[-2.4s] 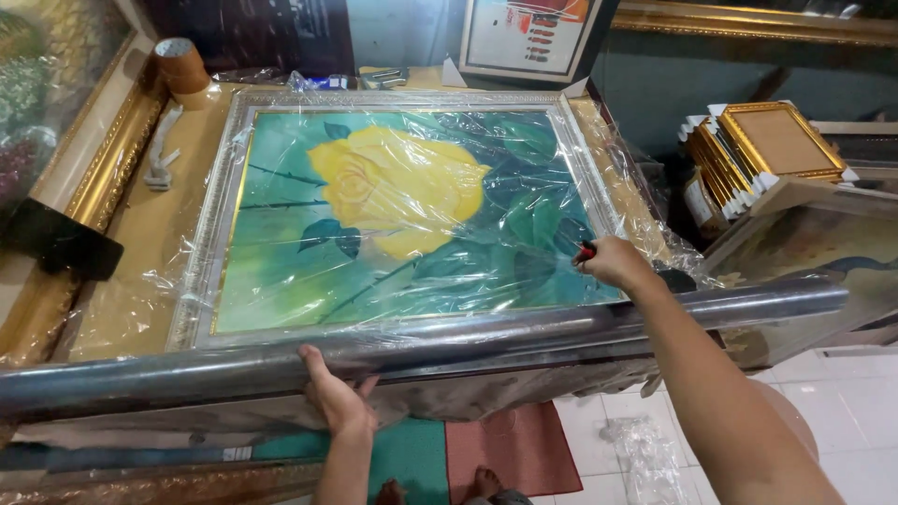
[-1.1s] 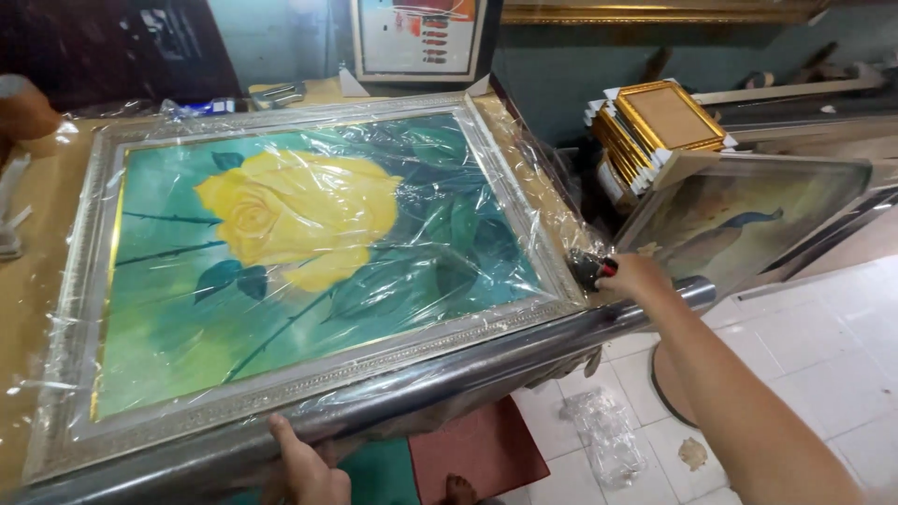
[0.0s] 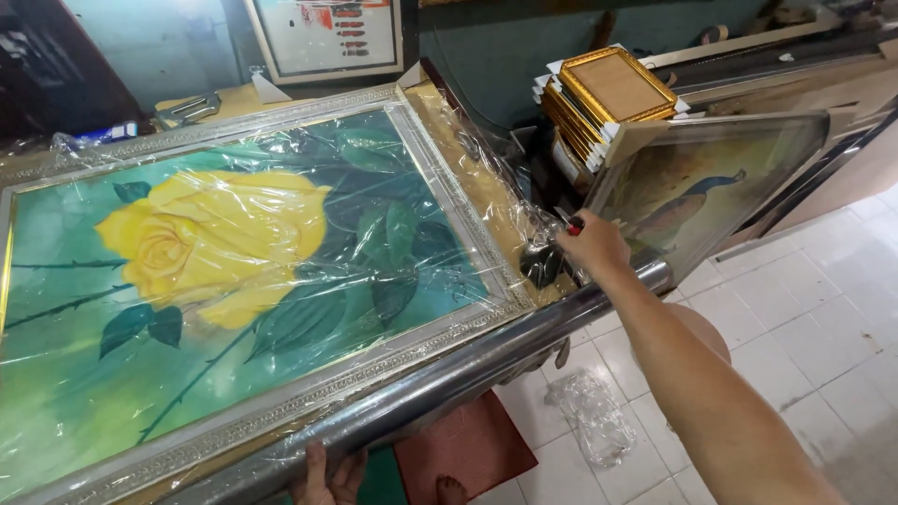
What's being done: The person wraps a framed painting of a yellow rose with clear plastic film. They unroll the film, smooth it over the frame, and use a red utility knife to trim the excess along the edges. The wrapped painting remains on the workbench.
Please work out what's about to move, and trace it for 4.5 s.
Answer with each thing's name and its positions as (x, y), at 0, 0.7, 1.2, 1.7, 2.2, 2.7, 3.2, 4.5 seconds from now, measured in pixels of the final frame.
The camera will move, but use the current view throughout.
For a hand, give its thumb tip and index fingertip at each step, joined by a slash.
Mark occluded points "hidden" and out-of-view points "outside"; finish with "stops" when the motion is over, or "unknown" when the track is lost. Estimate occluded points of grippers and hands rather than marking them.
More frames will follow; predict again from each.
roll of clear plastic film: (414, 397) (411, 400) (412, 396) (409, 394) (399, 402) (370, 425) (369, 445) outside
red utility knife: (574, 224) (591, 211) (609, 238) (557, 217) (522, 265) (537, 255) (519, 225) (289, 321)
left hand: (313, 444)/(316, 444) (312, 441)/(320, 446) (308, 443)/(317, 448) (306, 440)/(320, 449) (300, 443)/(316, 455) (216, 489)/(250, 469) (263, 496)/outside (187, 492)/outside
right hand: (558, 234)/(566, 235) (575, 217)/(580, 227) (608, 213)/(625, 224) (539, 235)/(541, 205) (509, 288)/(514, 288) (515, 281)/(523, 285) (495, 244)/(498, 249) (280, 332)/(282, 319)

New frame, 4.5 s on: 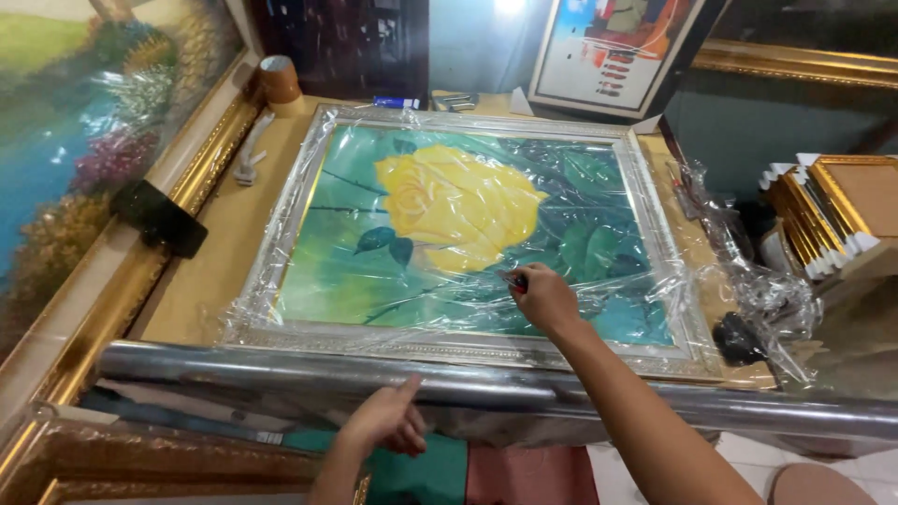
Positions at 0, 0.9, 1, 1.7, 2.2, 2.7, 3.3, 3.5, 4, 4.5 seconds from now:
roll of clear plastic film: (477, 389) (385, 319) (385, 319) (418, 141) (427, 88) hidden hidden hidden hidden hidden
red utility knife: (518, 282) (473, 227) (472, 208) (497, 140) (517, 116) (531, 82) (639, 138) (662, 154) (619, 136) (433, 235)
left hand: (417, 370)/(427, 427) (413, 258)/(414, 264) (400, 229)/(394, 230) (268, 140)/(265, 141) (333, 103)/(324, 85) (322, 68)/(316, 72) (382, 96)/(370, 90) (383, 96)/(370, 91) (403, 101)/(386, 84) (316, 257)/(311, 253)
right hand: (510, 287)/(510, 279) (467, 237)/(467, 233) (468, 217)/(468, 215) (496, 144)/(494, 141) (512, 123)/(516, 110) (529, 87)/(529, 72) (625, 136)/(642, 139) (658, 128)/(655, 136) (605, 107)/(605, 125) (429, 244)/(425, 241)

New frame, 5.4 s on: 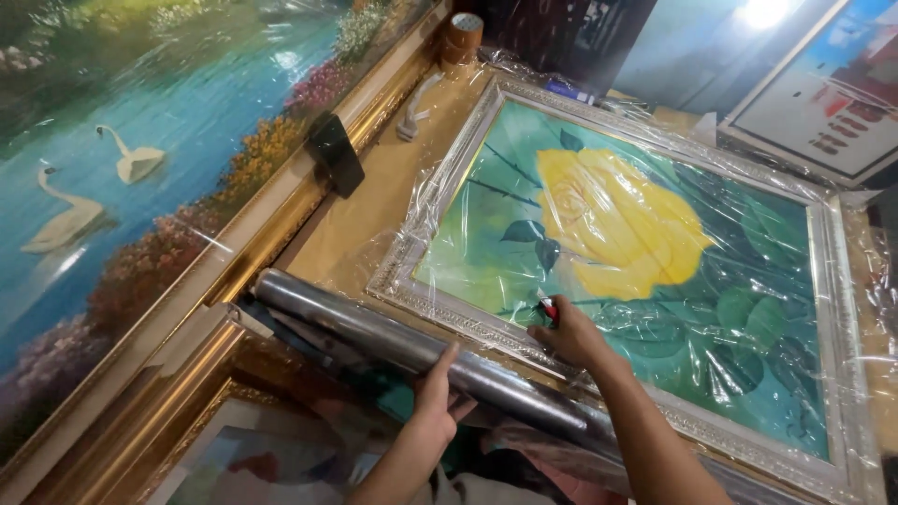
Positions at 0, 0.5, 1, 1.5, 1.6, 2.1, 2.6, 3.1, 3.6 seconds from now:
roll of clear plastic film: (491, 384) (493, 392) (482, 388) (464, 409) (463, 415) (457, 395) (476, 391) (486, 409) (484, 435)
red utility knife: (549, 310) (548, 303) (476, 258) (469, 255) (469, 255) (475, 250) (537, 256) (714, 408) (710, 445)
left hand: (454, 346)/(448, 360) (450, 355)/(447, 364) (462, 349)/(449, 359) (453, 378)/(450, 380) (456, 386)/(446, 387) (464, 374)/(458, 380) (458, 359)/(450, 367) (478, 363)/(462, 375) (484, 393)/(453, 381)
right hand: (530, 329)/(545, 313) (531, 314)/(546, 303) (460, 269)/(471, 249) (461, 265)/(470, 244) (460, 266)/(471, 244) (465, 265)/(473, 240) (516, 268)/(512, 256) (672, 409)/(685, 396) (675, 439)/(701, 420)

